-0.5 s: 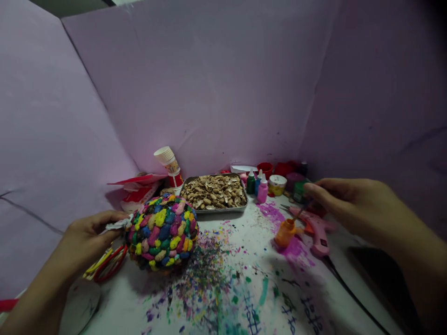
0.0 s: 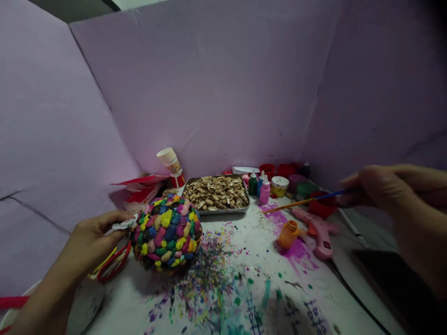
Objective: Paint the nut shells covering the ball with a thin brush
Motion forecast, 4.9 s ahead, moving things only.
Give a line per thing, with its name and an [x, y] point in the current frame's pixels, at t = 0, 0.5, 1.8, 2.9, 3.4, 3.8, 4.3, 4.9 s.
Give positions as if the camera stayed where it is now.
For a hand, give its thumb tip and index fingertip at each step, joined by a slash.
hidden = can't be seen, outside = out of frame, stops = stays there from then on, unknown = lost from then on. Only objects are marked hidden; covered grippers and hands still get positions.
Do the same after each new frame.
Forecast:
ball covered in colorful painted nut shells: [167, 233] [166, 235] [182, 238] stops
thin orange and blue paintbrush: [281, 205] [245, 221] [221, 232] [226, 226] [228, 222] [220, 226] [208, 222] [239, 207]
left hand: [128, 227]/[132, 222] [131, 226]/[137, 224] [148, 234]/[164, 224] stops

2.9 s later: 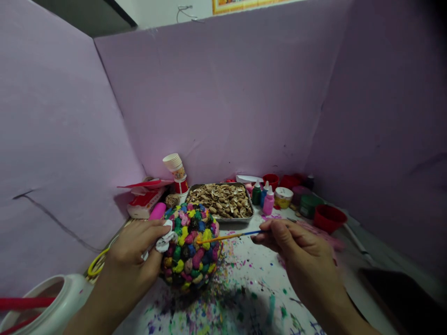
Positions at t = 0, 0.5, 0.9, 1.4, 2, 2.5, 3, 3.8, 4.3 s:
thin orange and blue paintbrush: [233, 235] [236, 232] [227, 235] [213, 230] [247, 217] [229, 237] [228, 240] [232, 232] [230, 233]
right hand: [265, 221]/[259, 228] [268, 216]/[263, 224] [261, 218]/[254, 226] [230, 199]/[236, 216] [285, 194]/[275, 204] [263, 215]/[253, 228] [263, 224]/[250, 235] [267, 224]/[254, 233] [263, 228]/[251, 237]

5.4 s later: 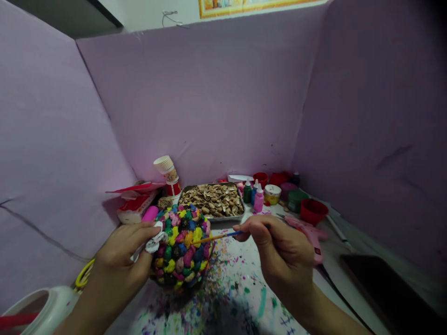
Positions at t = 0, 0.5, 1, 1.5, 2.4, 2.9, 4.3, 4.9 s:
thin orange and blue paintbrush: [221, 236] [218, 232] [217, 229] [209, 229] [222, 226] [217, 231] [202, 230] [191, 258]
left hand: [142, 243]/[159, 231] [145, 242]/[160, 231] [145, 242]/[161, 230] [144, 243]/[160, 231] [146, 242]/[161, 231] [147, 241]/[161, 231] [133, 241]/[149, 229] [134, 241]/[150, 229]
right hand: [250, 222]/[238, 234] [251, 220]/[240, 233] [245, 203]/[241, 215] [229, 199]/[232, 213] [253, 198]/[249, 210] [244, 205]/[242, 215] [238, 225]/[229, 229] [213, 292]/[203, 284]

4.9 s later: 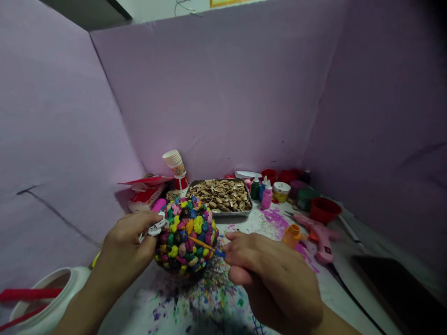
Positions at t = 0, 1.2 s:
ball covered in colorful painted nut shells: [185, 235] [174, 233]
thin orange and blue paintbrush: [208, 247] [236, 184]
left hand: [147, 229]/[162, 219] [138, 223]/[146, 222]
right hand: [232, 278]/[219, 271] [242, 206]/[236, 200]

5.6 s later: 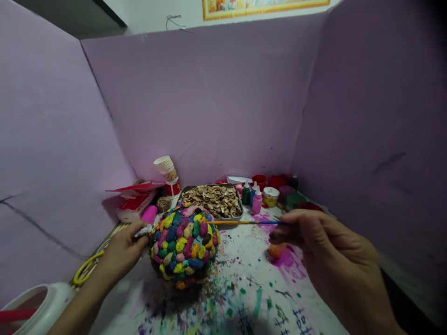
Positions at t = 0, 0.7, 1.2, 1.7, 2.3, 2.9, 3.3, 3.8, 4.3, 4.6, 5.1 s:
ball covered in colorful painted nut shells: [184, 246] [167, 241] [181, 250] [188, 254] stops
thin orange and blue paintbrush: [246, 222] [244, 222] [246, 225] [233, 246] [229, 237] [233, 237] [234, 239] [234, 235] [231, 250] [231, 251] [229, 256]
right hand: [302, 215]/[282, 220] [295, 211]/[277, 215] [301, 218]/[282, 220] [281, 234]/[265, 242] [259, 217]/[257, 224] [262, 213]/[264, 225] [271, 222]/[267, 227] [272, 227]/[266, 233] [273, 264]/[262, 269] [277, 260]/[265, 264] [275, 259]/[264, 266]

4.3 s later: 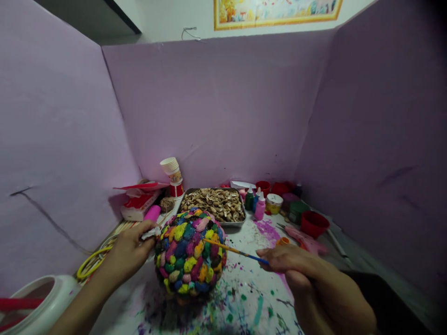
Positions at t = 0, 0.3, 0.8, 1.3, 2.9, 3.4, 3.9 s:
thin orange and blue paintbrush: [237, 251] [238, 253] [236, 257] [239, 256] [226, 256] [219, 228] [212, 223]
right hand: [279, 268]/[269, 271] [283, 265]/[271, 267] [282, 263]/[270, 269] [285, 263]/[274, 270] [264, 299]/[254, 284] [242, 206]/[243, 214] [226, 194]/[228, 204]

